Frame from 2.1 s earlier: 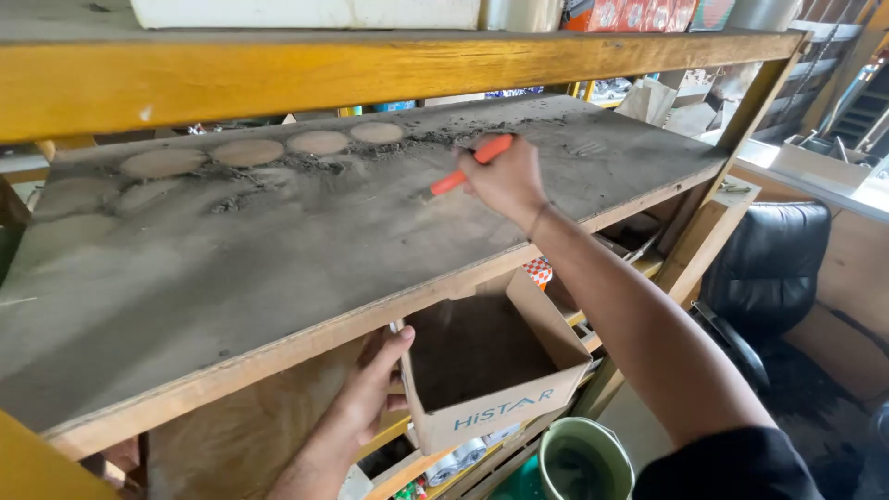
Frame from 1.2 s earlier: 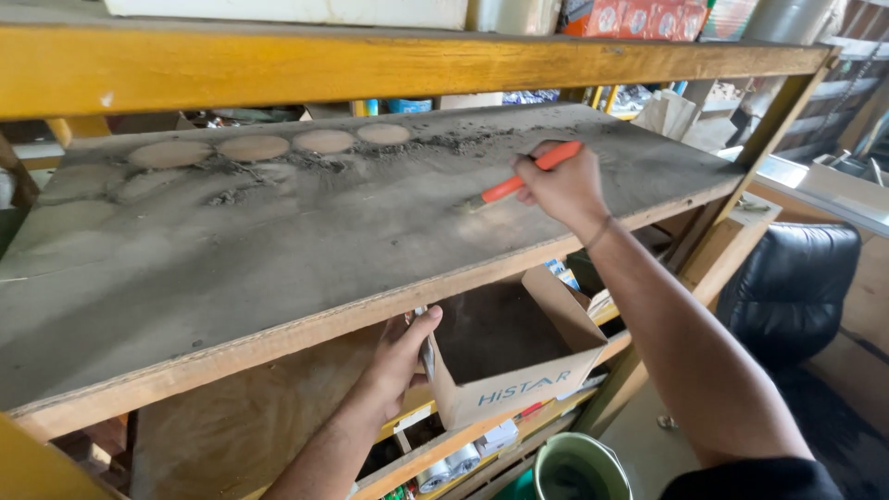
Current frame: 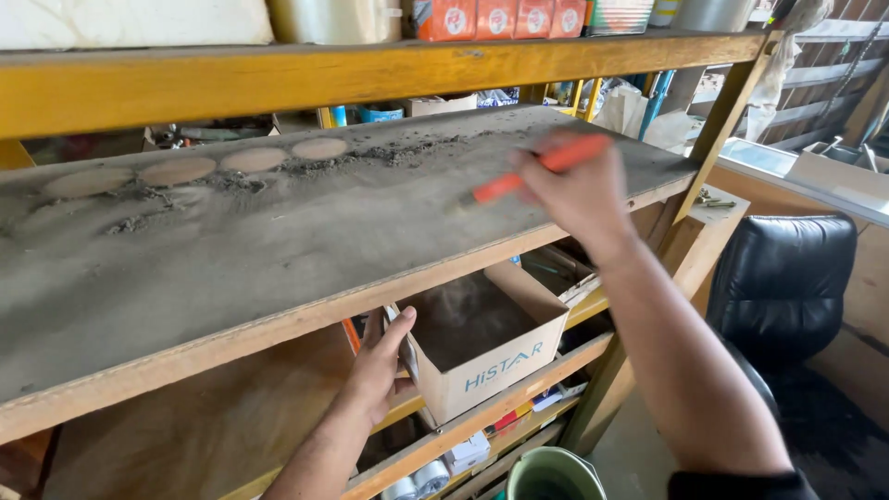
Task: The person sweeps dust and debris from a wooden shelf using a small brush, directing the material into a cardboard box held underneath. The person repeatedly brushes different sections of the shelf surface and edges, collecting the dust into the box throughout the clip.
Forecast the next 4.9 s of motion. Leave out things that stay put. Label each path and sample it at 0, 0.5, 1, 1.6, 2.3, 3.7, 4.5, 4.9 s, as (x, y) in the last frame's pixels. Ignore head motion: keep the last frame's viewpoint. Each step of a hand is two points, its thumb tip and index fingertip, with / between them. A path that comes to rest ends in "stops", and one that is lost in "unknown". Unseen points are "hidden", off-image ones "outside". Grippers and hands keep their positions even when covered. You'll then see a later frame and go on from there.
orange-handled paintbrush: (532, 172) (516, 192) (497, 162) (578, 155) (627, 188) (619, 165) (677, 183) (588, 123)
HiSTAR cardboard box: (481, 337) (494, 337) (506, 329) (528, 317) (560, 300) (588, 287) (623, 273) (641, 269)
left hand: (410, 310)/(405, 297) (424, 309)/(419, 299) (449, 291)/(427, 303) (465, 284)/(448, 310) (499, 278)/(490, 274) (529, 261)/(518, 271) (570, 250)/(555, 257) (585, 246)/(568, 243)
right hand: (515, 152)/(518, 181) (508, 178)/(510, 189) (490, 150)/(503, 149) (570, 135)/(573, 142) (615, 169)/(626, 192) (607, 149)/(626, 169) (674, 166)/(678, 189) (579, 108)/(585, 118)

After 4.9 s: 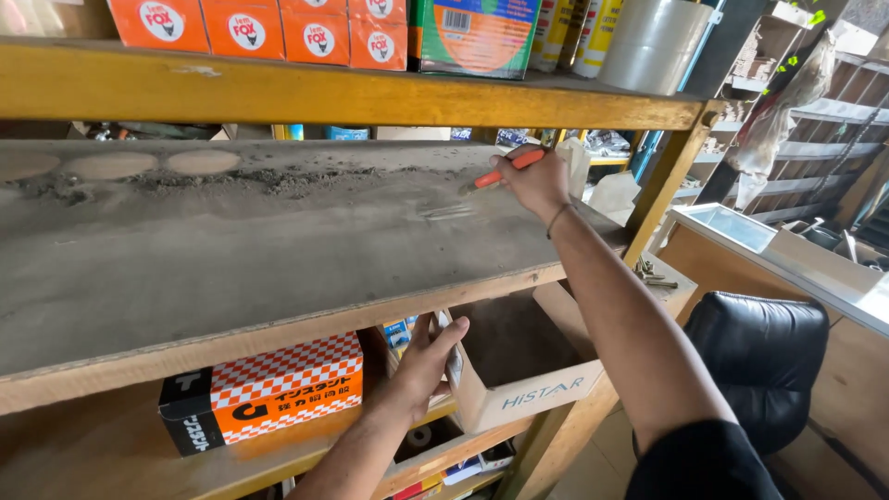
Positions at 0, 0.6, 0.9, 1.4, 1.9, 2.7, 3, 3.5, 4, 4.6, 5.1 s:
orange-handled paintbrush: (501, 174) (626, 236) (533, 178) (636, 217) (612, 229) (568, 178) (625, 228) (603, 209) (604, 191) (591, 181) (601, 178)
HiSTAR cardboard box: (528, 358) (538, 345) (542, 340) (552, 336) (569, 329) (570, 333) (569, 328) (569, 330) (570, 335) (582, 338) (580, 329)
left hand: (461, 321)/(455, 311) (482, 304)/(449, 302) (488, 300)/(454, 304) (499, 296)/(464, 295) (519, 291)/(486, 297) (515, 296)/(493, 306) (519, 292)/(489, 300) (523, 286)/(502, 301) (522, 296)/(506, 313) (536, 294)/(510, 302) (535, 290)/(504, 296)
right hand: (492, 156)/(500, 168) (613, 214)/(619, 229) (529, 164)/(540, 163) (629, 202)/(636, 207) (608, 217)/(610, 219) (568, 177)/(574, 175) (619, 226)/(627, 224) (596, 199)/(610, 203) (587, 185)/(604, 194) (580, 191)/(599, 191) (583, 189)/(601, 181)

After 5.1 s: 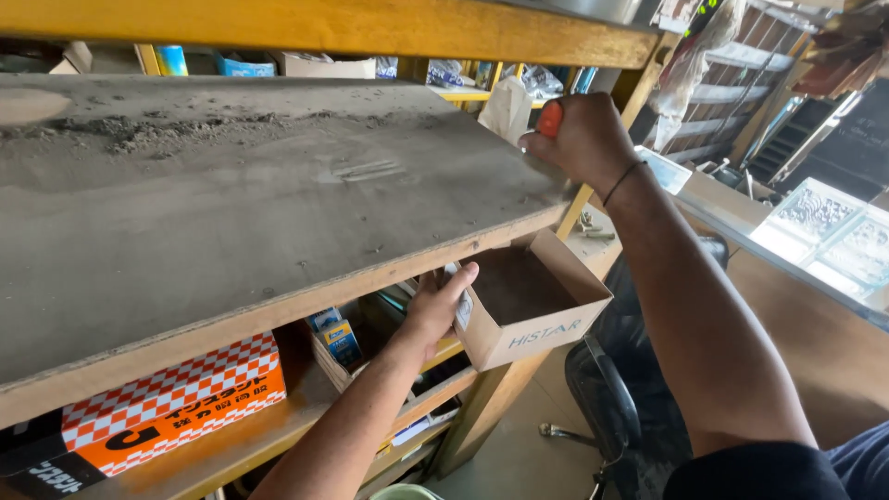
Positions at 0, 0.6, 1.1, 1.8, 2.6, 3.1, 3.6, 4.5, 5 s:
orange-handled paintbrush: (549, 128) (539, 143) (544, 141) (546, 149) (532, 203) (521, 226) (557, 289) (522, 182) (485, 153)
HiSTAR cardboard box: (531, 300) (533, 301) (516, 299) (519, 282) (514, 295) (500, 304) (489, 322) (488, 321) (460, 327)
left hand: (482, 262)/(447, 267) (473, 267)/(460, 265) (466, 254)/(440, 268) (459, 243)/(442, 264) (451, 258)/(428, 269) (438, 269)/(412, 274) (436, 281)/(396, 275) (427, 286)/(391, 281) (393, 290)/(359, 284)
right hand: (530, 141)/(548, 132) (523, 153)/(551, 154) (522, 152)/(545, 143) (524, 158)/(547, 158) (503, 220)/(517, 210) (500, 234)/(508, 234) (538, 300)/(544, 296) (502, 185)/(516, 181) (462, 180)/(483, 173)

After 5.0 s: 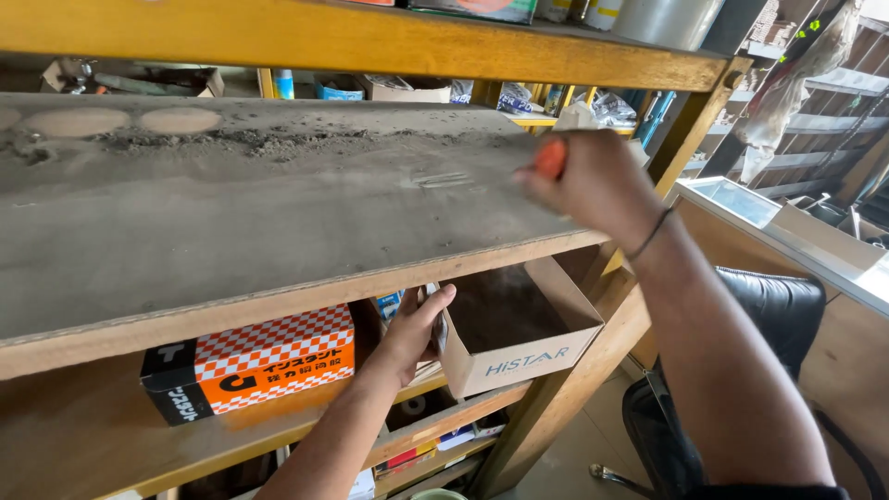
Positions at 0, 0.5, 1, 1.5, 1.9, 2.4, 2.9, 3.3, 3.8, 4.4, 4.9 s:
orange-handled paintbrush: (549, 164) (554, 172) (403, 224) (414, 227) (452, 170) (453, 155) (307, 224) (349, 176) (297, 208) (246, 234) (49, 330)
HiSTAR cardboard box: (514, 325) (491, 335) (457, 348) (442, 357) (417, 358) (403, 369) (387, 368) (359, 376) (347, 379) (309, 396) (257, 418)
left hand: (456, 281)/(425, 279) (431, 295)/(408, 296) (393, 301)/(384, 307) (371, 304)/(368, 309) (340, 313)/(338, 314) (320, 331)/(309, 313) (300, 324)/(299, 314) (269, 329)/(276, 318) (250, 326)/(271, 327) (206, 342)/(231, 331) (145, 352)/(193, 347)
right hand: (526, 188)/(545, 182) (537, 183)/(558, 176) (367, 245)/(403, 236) (383, 250)/(400, 233) (432, 192)/(450, 180) (427, 192)/(457, 174) (284, 259)/(329, 248) (327, 204)/(354, 194) (258, 240)/(288, 224) (213, 253)/(229, 236) (7, 349)/(41, 337)

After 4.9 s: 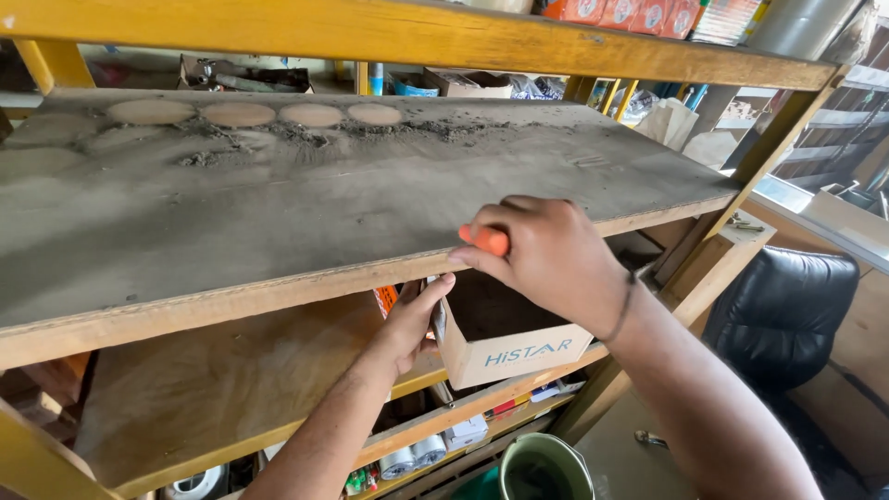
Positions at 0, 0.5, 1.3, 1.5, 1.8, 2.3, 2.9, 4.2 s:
orange-handled paintbrush: (483, 239) (464, 209) (436, 215) (441, 166) (391, 211) (292, 266) (224, 242) (125, 255)
HiSTAR cardboard box: (517, 325) (498, 326) (465, 330) (447, 336) (418, 348) (375, 371) (331, 375) (248, 394)
left hand: (458, 273)/(436, 284) (435, 278)/(422, 298) (387, 295)/(390, 291) (365, 297)/(370, 297) (338, 301)/(346, 304) (300, 309)/(322, 314) (247, 324)/(261, 340) (127, 358)/(161, 328)
right hand: (452, 252)/(479, 243) (440, 228)/(459, 219) (401, 249)/(429, 224) (413, 196)/(445, 182) (353, 236)/(382, 211) (247, 281)/(300, 265) (156, 276)/(223, 237) (53, 282)/(137, 245)

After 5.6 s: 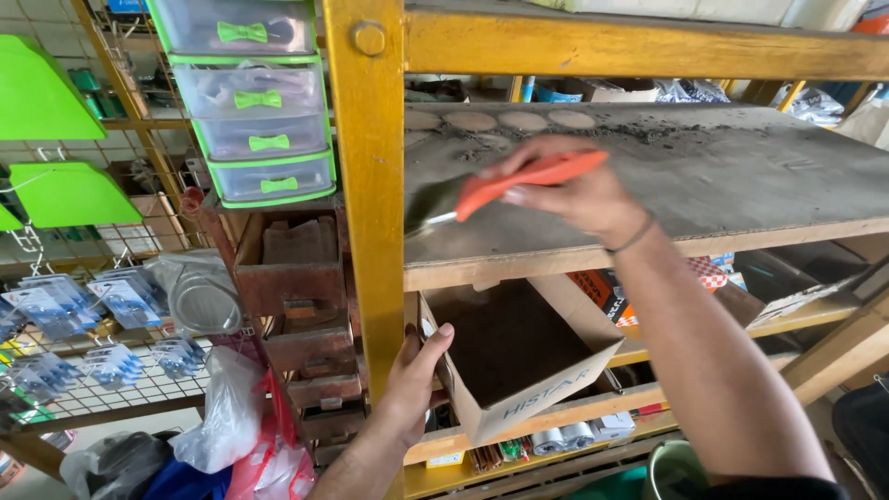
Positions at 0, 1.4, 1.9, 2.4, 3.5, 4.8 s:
orange-handled paintbrush: (503, 185) (477, 192) (497, 183) (515, 180) (552, 229) (481, 153)
left hand: (449, 326)/(414, 326) (417, 329)/(444, 330) (422, 323)/(447, 335) (429, 314)/(457, 339) (441, 306)/(452, 341) (442, 306)/(456, 334)
right hand: (507, 197)/(497, 172) (487, 195)/(479, 189) (513, 177)/(511, 168) (526, 175)/(525, 169) (554, 233)/(550, 230) (489, 151)/(488, 159)

